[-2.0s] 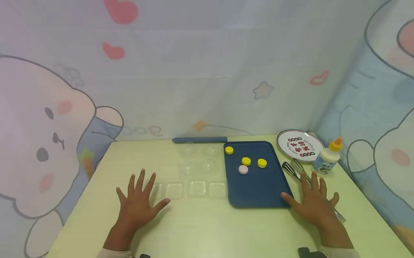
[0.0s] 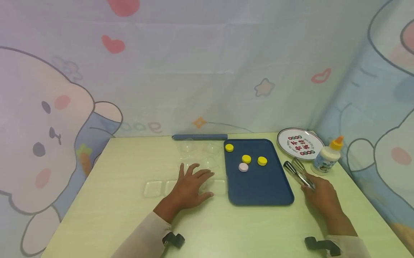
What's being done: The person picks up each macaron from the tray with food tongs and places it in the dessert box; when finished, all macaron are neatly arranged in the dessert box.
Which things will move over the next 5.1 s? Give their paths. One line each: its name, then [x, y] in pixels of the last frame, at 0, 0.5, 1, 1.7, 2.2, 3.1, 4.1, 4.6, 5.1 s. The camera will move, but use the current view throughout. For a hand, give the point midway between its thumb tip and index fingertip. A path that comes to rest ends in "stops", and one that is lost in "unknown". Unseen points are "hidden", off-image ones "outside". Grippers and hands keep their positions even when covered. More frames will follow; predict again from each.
metal food tongs: [303, 177] [303, 174] [294, 169] [278, 166] [276, 167] [273, 166] [241, 183] [235, 186] [233, 187]
yellow macaron: [262, 161] [262, 161] [262, 161] [262, 161] [262, 161] [263, 157] [228, 175] [222, 179] [220, 183]
right hand: [296, 177] [298, 175] [288, 172] [276, 171] [274, 173] [272, 168] [243, 184] [239, 186] [238, 189]

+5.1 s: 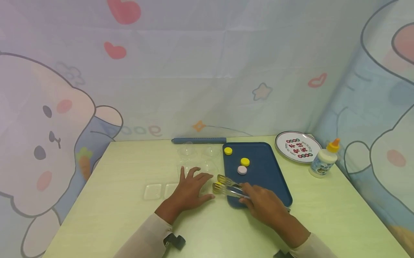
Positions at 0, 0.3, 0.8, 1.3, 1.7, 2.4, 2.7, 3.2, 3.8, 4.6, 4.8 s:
metal food tongs: [232, 189] [232, 189] [232, 188] [237, 183] [245, 178] [257, 166] [257, 166] [258, 167] [258, 167] [252, 165] [248, 166]
yellow macaron: [245, 161] [245, 161] [245, 161] [245, 161] [245, 161] [245, 161] [245, 161] [248, 160] [249, 160] [240, 157] [236, 158]
right hand: [237, 191] [237, 191] [236, 189] [240, 185] [246, 180] [256, 168] [256, 167] [256, 169] [256, 169] [252, 168] [249, 170]

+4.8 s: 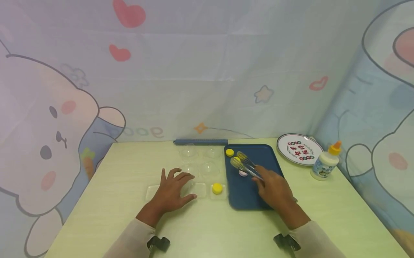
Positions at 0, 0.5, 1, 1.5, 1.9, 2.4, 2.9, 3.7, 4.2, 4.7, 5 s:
metal food tongs: [250, 168] [235, 175] [218, 182] [212, 185] [210, 186] [209, 187] [209, 187] [223, 171] [239, 161] [242, 158] [241, 158]
yellow macaron: [237, 160] [222, 166] [205, 177] [200, 181] [199, 184] [198, 185] [198, 189] stops
left hand: [195, 182] [194, 182] [195, 182] [194, 182] [195, 181] [195, 182] [194, 182] [180, 183] stops
right hand: [250, 171] [237, 177] [222, 183] [215, 185] [213, 186] [213, 187] [213, 186] [224, 171] [238, 162] [242, 162] [242, 160]

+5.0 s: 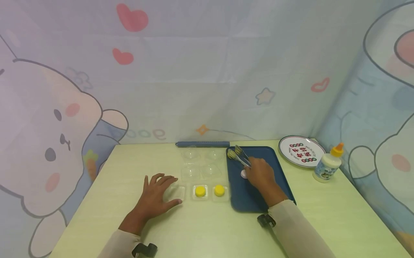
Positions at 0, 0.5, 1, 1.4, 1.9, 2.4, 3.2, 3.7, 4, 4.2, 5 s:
metal food tongs: [243, 160] [241, 159] [242, 159] [245, 159] [245, 163] [236, 165] [214, 175] [198, 183] [192, 187] [191, 188] [188, 189]
yellow macaron: [232, 154] [233, 153] [234, 153] [236, 153] [236, 156] [226, 157] [201, 168] [184, 178] [181, 184] [180, 187] [179, 192]
right hand: [244, 162] [242, 162] [242, 161] [245, 162] [245, 166] [237, 168] [218, 177] [203, 183] [199, 187] [198, 189] [196, 190]

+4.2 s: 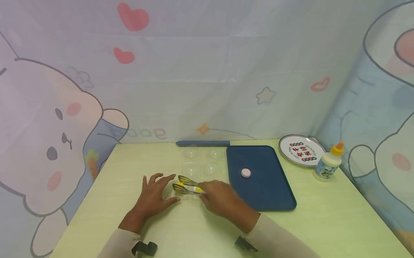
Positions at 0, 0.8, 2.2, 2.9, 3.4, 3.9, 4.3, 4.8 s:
metal food tongs: [191, 187] [189, 188] [217, 178] [245, 178] [259, 175] [261, 178] stops
left hand: [178, 183] [178, 183] [159, 184] [159, 182] stops
right hand: [198, 188] [196, 189] [220, 179] [246, 178] [259, 177] stops

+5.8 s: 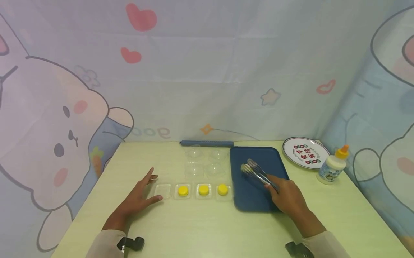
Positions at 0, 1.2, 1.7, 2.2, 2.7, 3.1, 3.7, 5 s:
metal food tongs: [261, 175] [209, 173] [189, 177] [177, 182] [171, 186] [171, 186] [172, 186] [230, 171]
pale pink macaron: [248, 167] [196, 167] [176, 172] [166, 180] [162, 184] [162, 185] [162, 189] [162, 189]
right hand: [261, 177] [215, 177] [196, 179] [186, 184] [182, 189] [181, 189] [182, 188] [232, 173]

